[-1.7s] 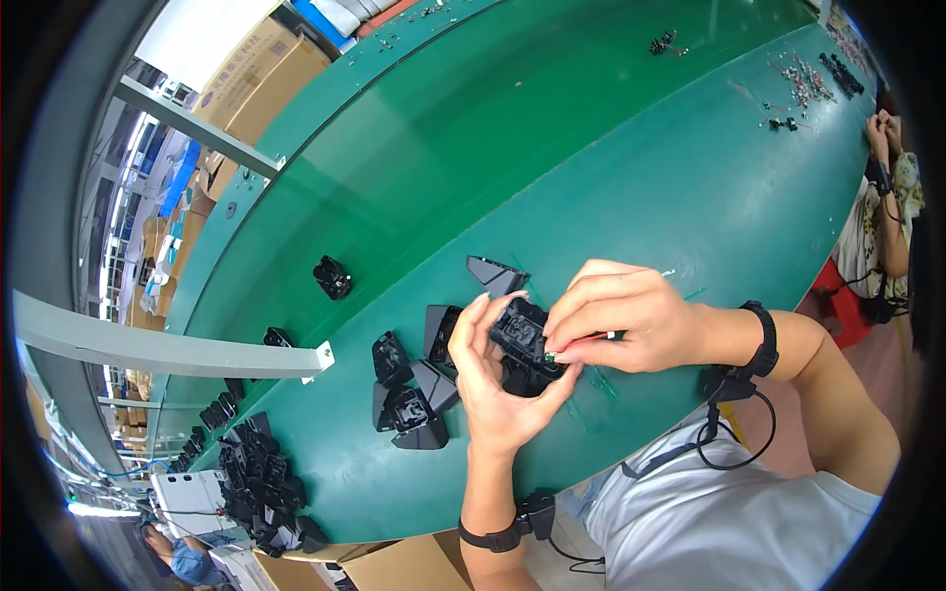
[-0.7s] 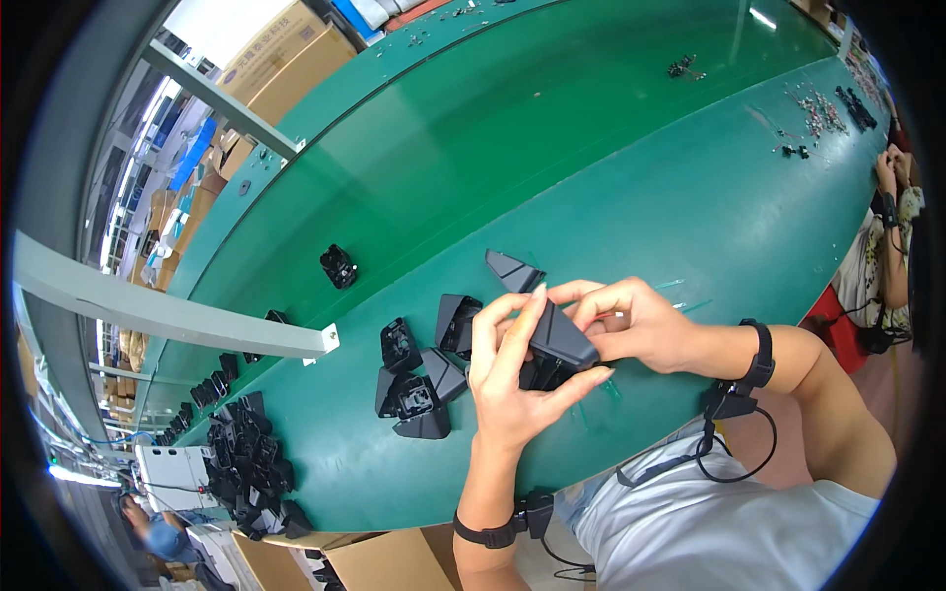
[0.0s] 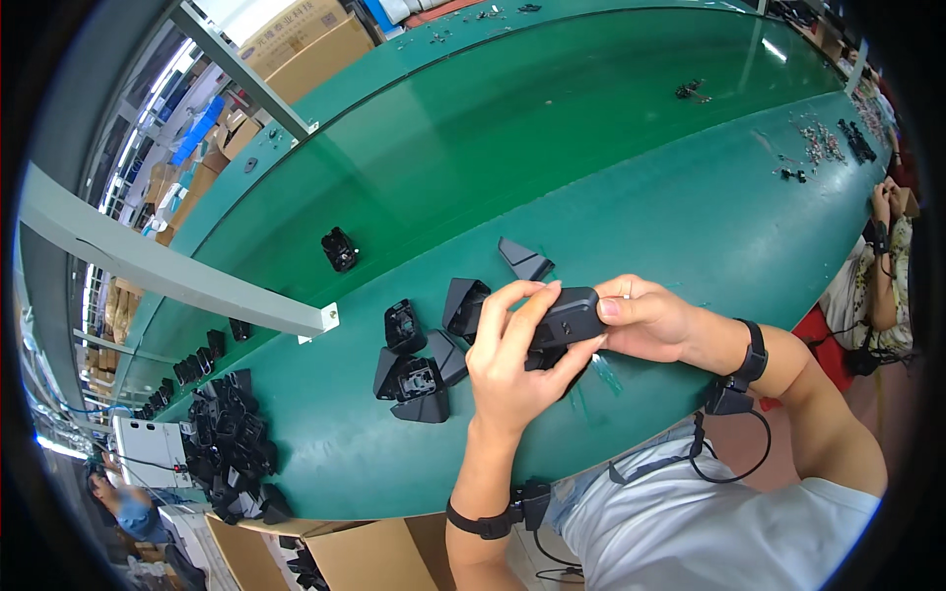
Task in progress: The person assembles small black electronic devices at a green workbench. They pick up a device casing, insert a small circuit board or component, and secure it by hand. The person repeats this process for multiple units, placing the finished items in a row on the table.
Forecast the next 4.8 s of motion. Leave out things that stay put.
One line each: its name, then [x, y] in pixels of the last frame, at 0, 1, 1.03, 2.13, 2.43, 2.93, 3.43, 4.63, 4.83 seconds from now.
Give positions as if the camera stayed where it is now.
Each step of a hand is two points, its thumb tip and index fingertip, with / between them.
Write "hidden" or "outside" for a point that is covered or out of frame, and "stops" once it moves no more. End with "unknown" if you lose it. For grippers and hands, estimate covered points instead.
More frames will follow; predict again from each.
black plastic device casing: [566, 318] [507, 255] [488, 230] [360, 245] stops
black plastic device casing: [466, 306] hidden hidden [411, 308] [522, 309] [638, 381] [570, 380] [588, 290] [590, 290]
small circuit board with wire: hidden [599, 332] [599, 332] [599, 332] [599, 332] [592, 328] [584, 324] [638, 257] [637, 263]
left hand: [597, 337]/[556, 287] [539, 319]/[480, 271] [529, 313]/[478, 275] [443, 311]/[379, 292] [555, 323]/[488, 271] [646, 399]/[632, 327] [594, 392]/[557, 332] [615, 322]/[559, 257] [609, 320]/[567, 257]
right hand: [601, 304]/[582, 325] [551, 292]/[532, 266] [532, 269]/[517, 243] [592, 260]/[580, 224] [645, 341]/[631, 296] [623, 335]/[595, 312] [591, 327]/[577, 313] [635, 272]/[631, 258] [636, 275]/[632, 267]

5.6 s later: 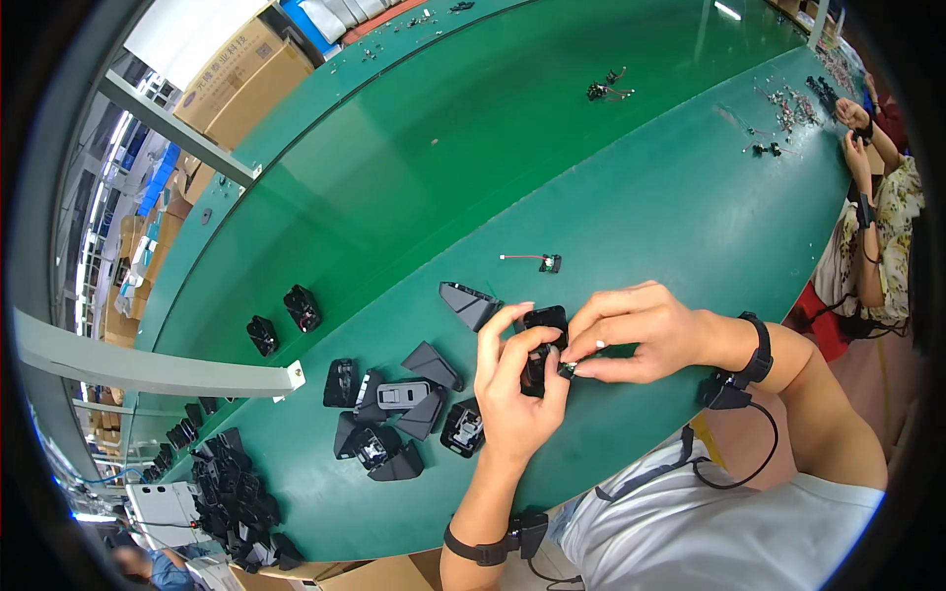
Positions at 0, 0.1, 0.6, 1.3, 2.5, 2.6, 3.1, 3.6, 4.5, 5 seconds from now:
black plastic device casing: [542, 346] [542, 345] [554, 324] [559, 324] [560, 377] [557, 378] [558, 411] [334, 267] [322, 299] [322, 299]
small circuit board with wire: [568, 368] [567, 358] [572, 340] [567, 336] hidden hidden hidden hidden hidden hidden
left hand: [550, 353]/[550, 330] [555, 354]/[550, 326] [574, 358]/[520, 303] [557, 351]/[525, 308] [605, 379]/[551, 324] [604, 377]/[549, 330] [613, 378]/[554, 340] [525, 326]/[501, 324] [503, 340]/[446, 282] [484, 321]/[462, 297]
right hand: [582, 364]/[577, 356] [582, 359]/[580, 348] [580, 346]/[591, 335] [574, 340]/[592, 334] [599, 353]/[584, 370] [602, 346]/[581, 366] [612, 342]/[581, 368] [395, 269]/[391, 245] [550, 279]/[543, 255] [544, 282]/[536, 278]

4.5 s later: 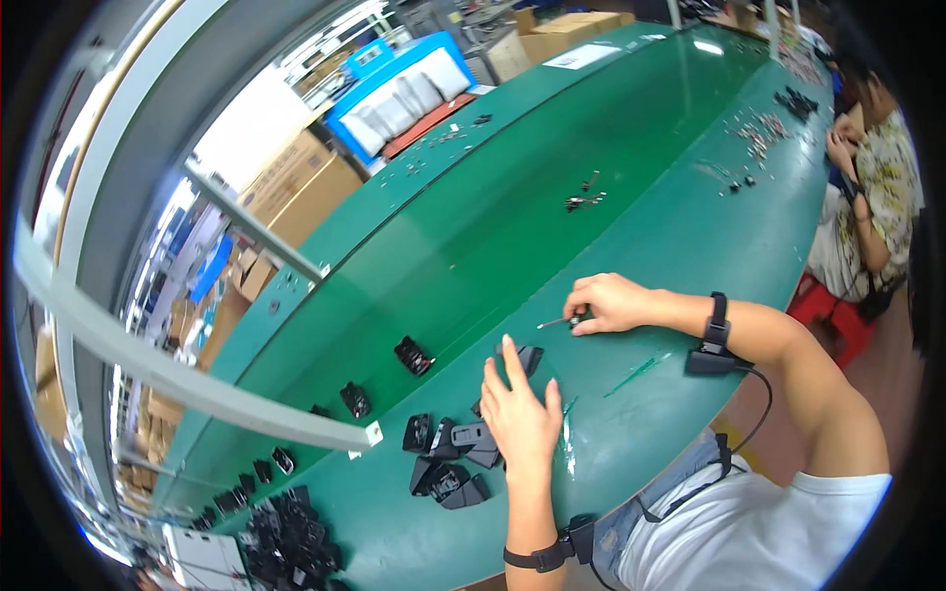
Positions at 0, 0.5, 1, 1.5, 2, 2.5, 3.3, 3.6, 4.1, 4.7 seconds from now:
black plastic device casing: [528, 361] [517, 363] [548, 386] [559, 385] [564, 380] [558, 383] [568, 386] [558, 371] [427, 328] [447, 328]
small circuit board with wire: [576, 318] [584, 320] [570, 330] [581, 382] [578, 389] [577, 383] hidden hidden hidden hidden
left hand: [546, 387]/[499, 344] [530, 377]/[511, 359] [579, 394]/[543, 371] [579, 414]/[552, 359] [566, 394]/[556, 355] [543, 381]/[536, 349] [540, 378]/[546, 347] [526, 379]/[508, 352] [647, 510]/[707, 401] [551, 412]/[573, 433]
right hand: [578, 337]/[570, 320] [573, 339]/[567, 337] [574, 333]/[567, 329] [593, 389]/[585, 386] [587, 399]/[580, 395] [595, 409]/[576, 390] [592, 414]/[572, 409] [584, 393]/[566, 388] [438, 356]/[436, 340] [480, 374]/[468, 347]

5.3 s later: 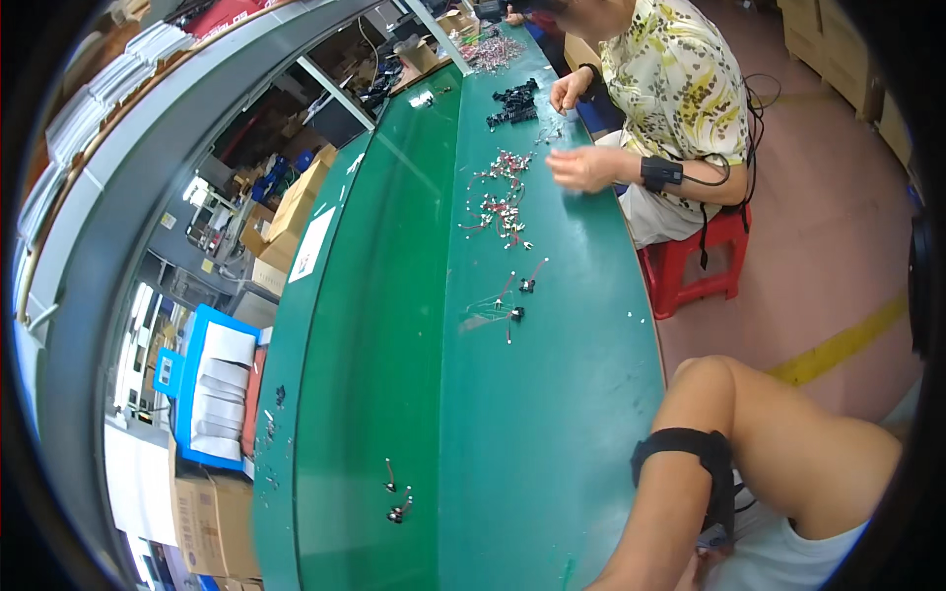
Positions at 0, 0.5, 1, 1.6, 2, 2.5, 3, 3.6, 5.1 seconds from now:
left hand: [570, 587]/[595, 583] [642, 556]/[667, 558] [689, 551]/[700, 558] [555, 548]/[639, 512] [769, 501]/[828, 432] [757, 504]/[795, 420] [607, 540]/[612, 539] [577, 551]/[556, 542] outside

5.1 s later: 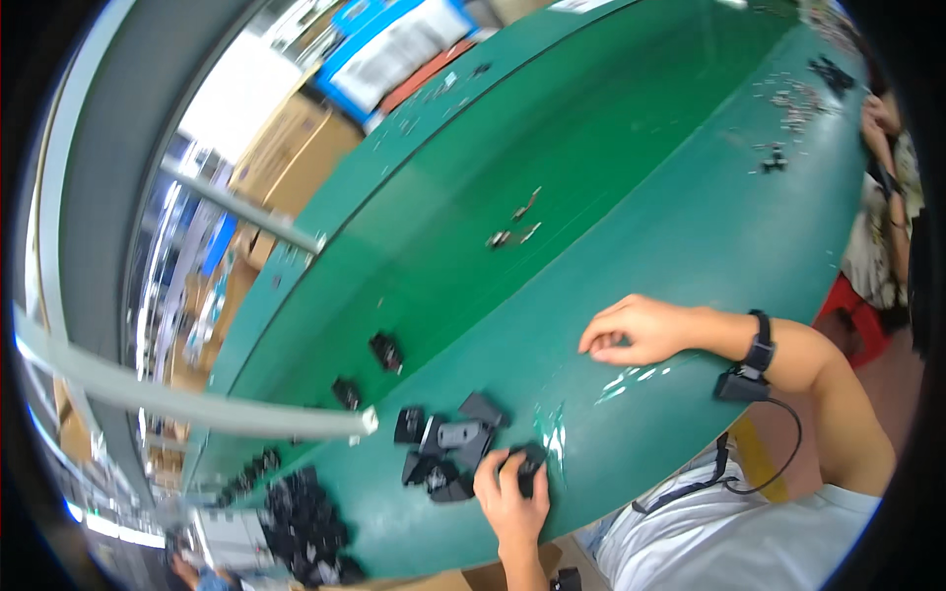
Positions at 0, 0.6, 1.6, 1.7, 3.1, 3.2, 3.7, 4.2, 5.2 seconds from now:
black plastic device casing: [528, 465] hidden [535, 368] [534, 368] hidden hidden [521, 366] [548, 360] [564, 355]
bunch of small wired circuit boards: [504, 235] [477, 256] [599, 335] [601, 335] hidden hidden [623, 352] stops
small circuit board with wire: hidden hidden hidden hidden hidden hidden [592, 318] [599, 320] [581, 358]
left hand: [540, 468]/[519, 456] [525, 462]/[496, 445] [548, 375]/[515, 349] [548, 373]/[516, 348] [562, 368]/[553, 369] [562, 368]/[554, 370] [543, 379]/[506, 337] [564, 374]/[507, 335] [598, 376]/[526, 330]
right hand: [600, 357]/[590, 350] [479, 268]/[478, 264] [580, 344]/[581, 336] [580, 341]/[582, 333] [574, 374]/[559, 358] [571, 370]/[559, 354] [609, 313]/[588, 316] [605, 331]/[593, 325] [589, 353]/[582, 346]

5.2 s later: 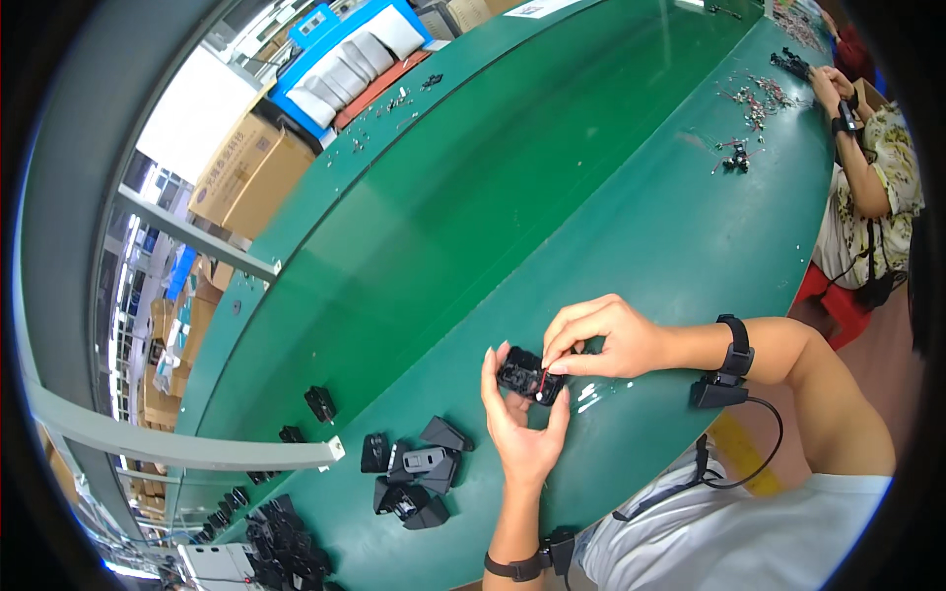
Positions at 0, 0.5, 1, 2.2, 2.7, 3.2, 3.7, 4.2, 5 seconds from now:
black plastic device casing: [529, 375] [549, 385] [549, 384] [503, 371] [420, 279] [419, 287] stops
black plastic device casing: [446, 434] [446, 434] [446, 434] hidden hidden [456, 411] [490, 404] [495, 393] [497, 399]
small circuit board with wire: [548, 375] [556, 395] [563, 401] hidden hidden hidden hidden hidden hidden
bunch of small wired circuit boards: [736, 160] [736, 160] [736, 160] [736, 160] [736, 160] [736, 160] [715, 164] [581, 307] [526, 370]
left hand: [568, 391]/[489, 348] [584, 409]/[514, 357] [591, 407]/[517, 355] [514, 397]/[470, 364] [476, 436]/[421, 407] [480, 420]/[436, 378] [512, 403]/[472, 367] [524, 400]/[468, 364] [531, 387]/[488, 364]
right hand: [556, 370]/[549, 363] [563, 397]/[556, 389] [570, 400]/[560, 398] [518, 378]/[500, 374] [440, 303]/[429, 292] [558, 252]/[542, 226] [706, 173]/[707, 148] [584, 319]/[562, 310] [538, 371]/[490, 342]

